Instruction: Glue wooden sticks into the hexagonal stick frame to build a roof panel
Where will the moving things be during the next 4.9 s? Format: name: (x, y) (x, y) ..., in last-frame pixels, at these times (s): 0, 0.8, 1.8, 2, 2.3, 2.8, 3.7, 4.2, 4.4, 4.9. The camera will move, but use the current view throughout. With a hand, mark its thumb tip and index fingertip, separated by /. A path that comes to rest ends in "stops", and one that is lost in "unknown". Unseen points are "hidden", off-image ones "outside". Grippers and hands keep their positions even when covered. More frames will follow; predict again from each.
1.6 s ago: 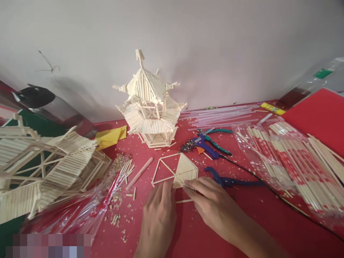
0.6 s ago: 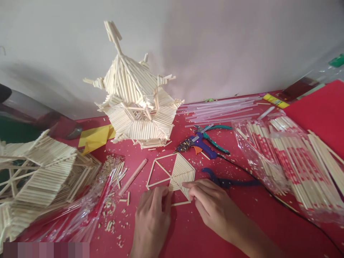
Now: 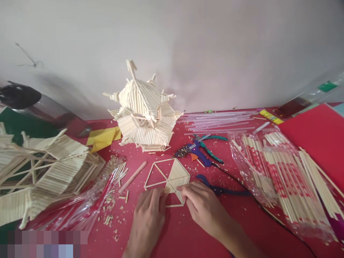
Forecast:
blue hot glue gun: (193, 149) (193, 149) (204, 147) (214, 161) (211, 185) (206, 212) (201, 216) (201, 217) (204, 218) (201, 213)
short wooden stick: (172, 189) (172, 189) (166, 196) (166, 197) (163, 195) (166, 196) (167, 200) (167, 200) (167, 199) (156, 191)
left hand: (162, 195)/(165, 196) (159, 196)/(165, 198) (157, 198)/(164, 199) (157, 197)/(163, 198) (155, 196)/(161, 196) (158, 198)/(163, 200) (159, 199)/(164, 202) (159, 199)/(164, 202) (158, 199)/(163, 202) (148, 195)/(153, 195)
right hand: (190, 194)/(183, 204) (197, 189)/(190, 193) (211, 158)/(209, 155) (211, 178)/(210, 167) (208, 201)/(204, 187) (199, 213)/(204, 215) (197, 213)/(205, 219) (197, 216)/(205, 219) (197, 216)/(203, 217) (196, 213)/(204, 220)

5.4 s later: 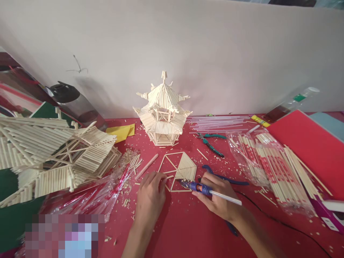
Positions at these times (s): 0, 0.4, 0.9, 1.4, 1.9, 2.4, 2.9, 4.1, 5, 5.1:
blue hot glue gun: (200, 188) (198, 189) (197, 191) (203, 184) (212, 165) (203, 154) stops
short wooden stick: (169, 177) (169, 178) (169, 178) (167, 176) (176, 180) (180, 180) (173, 174) (172, 173) (176, 171) (175, 172)
left hand: (163, 179)/(166, 180) (163, 179)/(167, 180) (163, 180)/(167, 180) (161, 178)/(164, 178) (168, 181)/(172, 183) (169, 185)/(178, 182) (167, 181)/(172, 177) (172, 182)/(174, 175) (175, 176)/(176, 173) (174, 176)/(176, 172)
right hand: (193, 190)/(203, 194) (193, 191)/(203, 194) (193, 192)/(203, 195) (196, 187)/(203, 193) (211, 174)/(215, 178) (207, 160)/(209, 157) (196, 170)/(194, 164) (185, 183)/(178, 177) (183, 179)/(177, 174) (183, 179)/(177, 174)

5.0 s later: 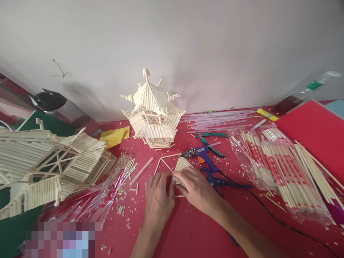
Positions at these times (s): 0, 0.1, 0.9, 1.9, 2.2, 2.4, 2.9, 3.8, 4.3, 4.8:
left hand: (170, 181)/(172, 177) (170, 181)/(172, 177) (169, 181)/(170, 176) (159, 182)/(165, 179) (159, 182)/(165, 180) (159, 182)/(165, 181) (162, 183)/(168, 181) (158, 190)/(166, 180) (165, 186)/(171, 185) (166, 183)/(165, 186)
right hand: (179, 184)/(172, 179) (179, 184)/(172, 179) (178, 184)/(172, 179) (182, 189)/(173, 189) (181, 189)/(174, 191) (182, 190)/(171, 184) (183, 190)/(173, 176) (185, 187)/(172, 178) (187, 184)/(177, 183) (184, 183)/(187, 186)

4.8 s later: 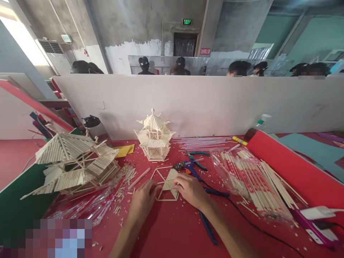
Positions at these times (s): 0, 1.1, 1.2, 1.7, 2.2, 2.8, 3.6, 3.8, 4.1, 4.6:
clear red-printed chopstick wrapper: hidden hidden (225, 159) (224, 160) (224, 150) (164, 189) (165, 185) (167, 184) (168, 179) (187, 162)
long wooden chopstick: hidden hidden hidden (223, 159) (223, 150) (161, 187) (152, 180) (154, 181) (151, 179) (166, 184)
long wooden chopstick: hidden hidden hidden (224, 159) (224, 149) (162, 186) (153, 179) (154, 180) (151, 177) (166, 183)
left hand: (159, 186)/(158, 190) (155, 186)/(159, 188) (156, 186)/(161, 189) (159, 188)/(163, 192) (158, 185)/(161, 185) (150, 180)/(153, 189) (161, 182)/(163, 186) (158, 181)/(160, 178) (133, 176)/(139, 176) (150, 179)/(153, 178)
right hand: (173, 186)/(175, 189) (225, 168)/(221, 163) (225, 167)/(222, 161) (230, 167)/(224, 157) (226, 157)/(221, 151) (170, 194)/(165, 194) (171, 187)/(175, 198) (173, 186)/(176, 197) (184, 179)/(186, 187) (194, 174)/(192, 182)

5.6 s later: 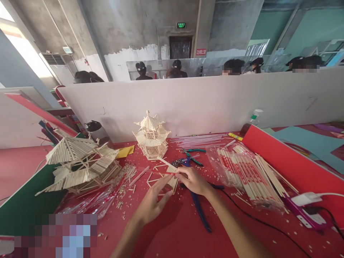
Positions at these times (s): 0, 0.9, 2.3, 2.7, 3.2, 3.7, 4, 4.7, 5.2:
long wooden chopstick: (169, 166) (190, 148) (200, 145) (196, 143) (164, 177) (153, 172) (153, 171) (156, 182) (156, 181)
long wooden chopstick: (170, 165) (192, 148) (202, 145) (198, 143) (165, 175) (168, 168) (179, 162) (182, 164) (186, 157)
left hand: (172, 193)/(174, 176) (125, 189)/(119, 182) (152, 181)/(154, 176) (154, 176)/(159, 175) (154, 173)/(153, 169) (139, 170)/(140, 174) (132, 169)/(133, 173) (136, 169)/(138, 176) (137, 169)/(139, 175)
right hand: (174, 173)/(177, 182) (191, 163)/(191, 161) (198, 157)/(197, 154) (200, 156)/(194, 152) (179, 183)/(174, 186) (182, 175)/(171, 169) (185, 169)/(184, 170) (188, 174)/(189, 174) (189, 165)/(188, 166)

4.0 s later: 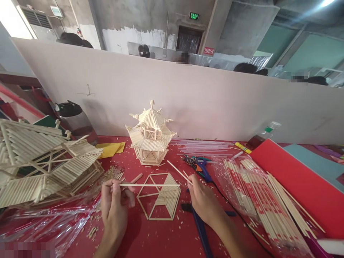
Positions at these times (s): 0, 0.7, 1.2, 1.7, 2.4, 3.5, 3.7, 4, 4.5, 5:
long wooden chopstick: (148, 186) (151, 205) (152, 203) (153, 204) (155, 205) (163, 195) (170, 184) (177, 175) (183, 166) (187, 166)
long wooden chopstick: (182, 174) (185, 176) (193, 170) (181, 170) (176, 178) (177, 185) (185, 175) (191, 168) (201, 164) (204, 163)
left hand: (119, 182)/(119, 187) (125, 184)/(127, 192) (126, 182)/(128, 191) (128, 182)/(131, 191) (130, 183)/(133, 192) (144, 186)/(145, 190) (154, 205)/(150, 177) (154, 216)/(153, 180) (196, 226)/(195, 198) outside/(197, 221)
right hand: (190, 185)/(187, 185) (191, 190)/(194, 192) (196, 181)/(195, 182) (184, 182)/(178, 174) (191, 194)/(177, 178) (181, 194)/(176, 197) (188, 185)/(182, 190) (194, 179)/(188, 183) (201, 175)/(193, 176) (205, 175)/(196, 176)

